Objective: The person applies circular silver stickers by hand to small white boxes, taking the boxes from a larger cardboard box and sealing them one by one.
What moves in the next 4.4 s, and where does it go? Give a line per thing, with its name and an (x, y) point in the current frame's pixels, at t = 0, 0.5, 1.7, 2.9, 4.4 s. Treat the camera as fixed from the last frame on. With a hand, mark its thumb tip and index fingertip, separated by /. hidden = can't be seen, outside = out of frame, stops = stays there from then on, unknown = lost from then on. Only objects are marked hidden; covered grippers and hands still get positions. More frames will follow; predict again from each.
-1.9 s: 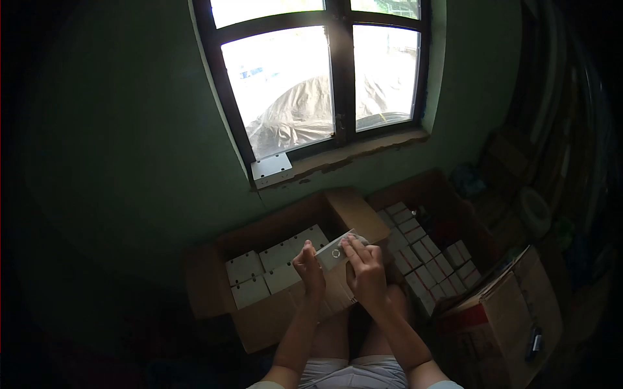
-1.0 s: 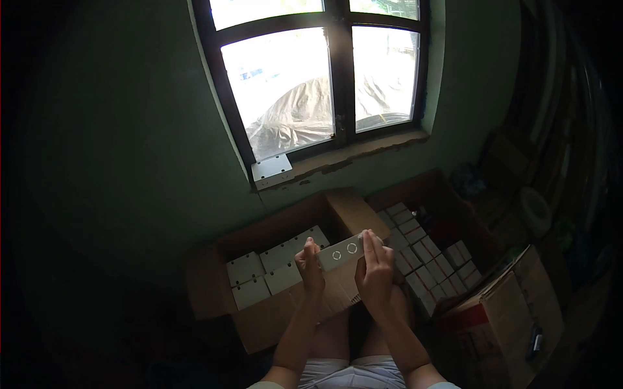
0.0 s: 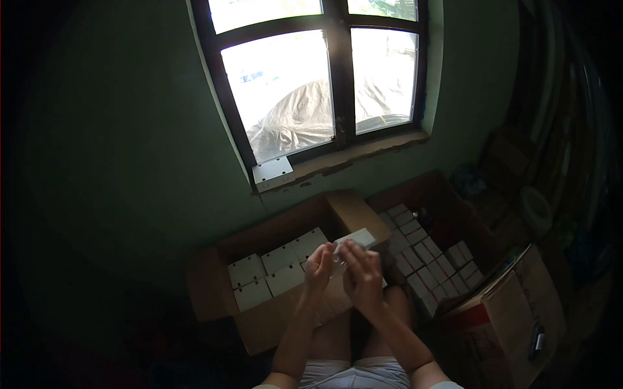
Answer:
white square junction box: (351, 246) (338, 264) (343, 265) (318, 245) (331, 255)
small grey cloth: hidden (357, 232) (349, 250) (338, 263) (343, 264)
left hand: (321, 245)/(328, 260) (330, 256)/(339, 252) (323, 254)/(342, 249) (289, 240)/(312, 232) (301, 250)/(323, 241)
right hand: (350, 268)/(343, 247) (358, 258)/(361, 232) (342, 275)/(336, 252) (338, 281)/(330, 261) (346, 286)/(337, 263)

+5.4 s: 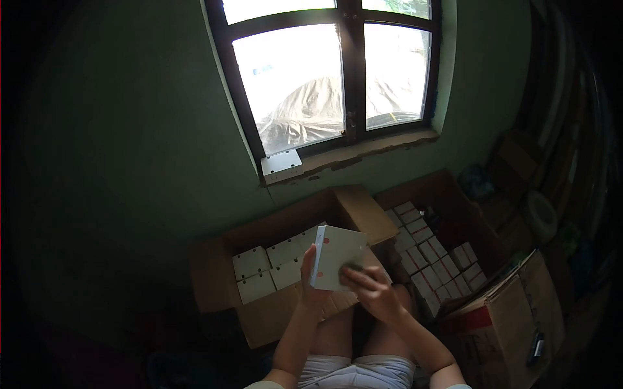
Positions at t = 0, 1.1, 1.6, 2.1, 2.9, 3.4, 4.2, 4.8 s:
white square junction box: (338, 258) (350, 266) (350, 264) (350, 264) (348, 269) (349, 271) (345, 273) (350, 253)
small grey cloth: (351, 270) (373, 248) (371, 246) (356, 255) (364, 242) (365, 241) (363, 253) (369, 289)
left hand: (312, 247)/(335, 240) (326, 250)/(350, 244) (325, 249)/(349, 244) (327, 248)/(349, 245) (332, 250)/(355, 246) (334, 252)/(357, 250) (330, 256)/(347, 258) (330, 244)/(329, 229)
right hand: (359, 289)/(344, 280) (370, 267)/(363, 251) (369, 265)/(361, 249) (358, 273)/(349, 262) (364, 262)/(354, 247) (363, 263)/(356, 243) (357, 272)/(349, 256) (380, 265)/(369, 257)

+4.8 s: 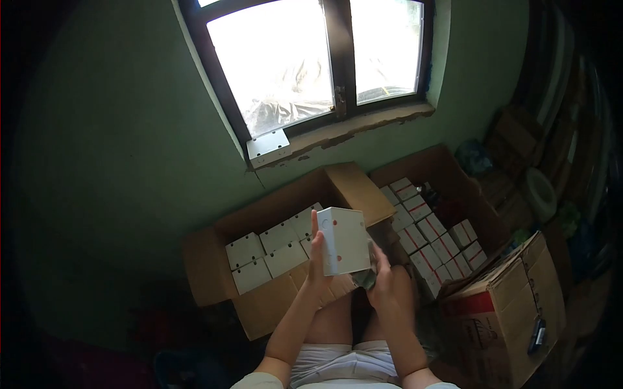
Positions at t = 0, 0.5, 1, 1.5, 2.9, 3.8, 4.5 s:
white square junction box: (343, 241) (350, 259) (347, 257) (269, 138) (266, 144) stops
white square junction box: hidden (327, 227) (327, 227) (327, 227) (324, 222) (367, 203) (344, 195)
small grey cloth: (365, 276) (380, 273) (379, 261) (379, 281) (386, 273) (348, 221) (345, 196)
left hand: (321, 231)/(320, 214) (322, 268)/(336, 246) (318, 269)/(333, 250) (263, 155)/(255, 141) (323, 237)/(312, 222) (354, 229)/(343, 216) (343, 217)/(331, 210)
right hand: (376, 250)/(365, 241) (368, 247)/(358, 248) (374, 239)/(358, 242) (381, 271)/(374, 268) (390, 266)/(390, 254) (352, 227)/(350, 214) (345, 208)/(343, 194)

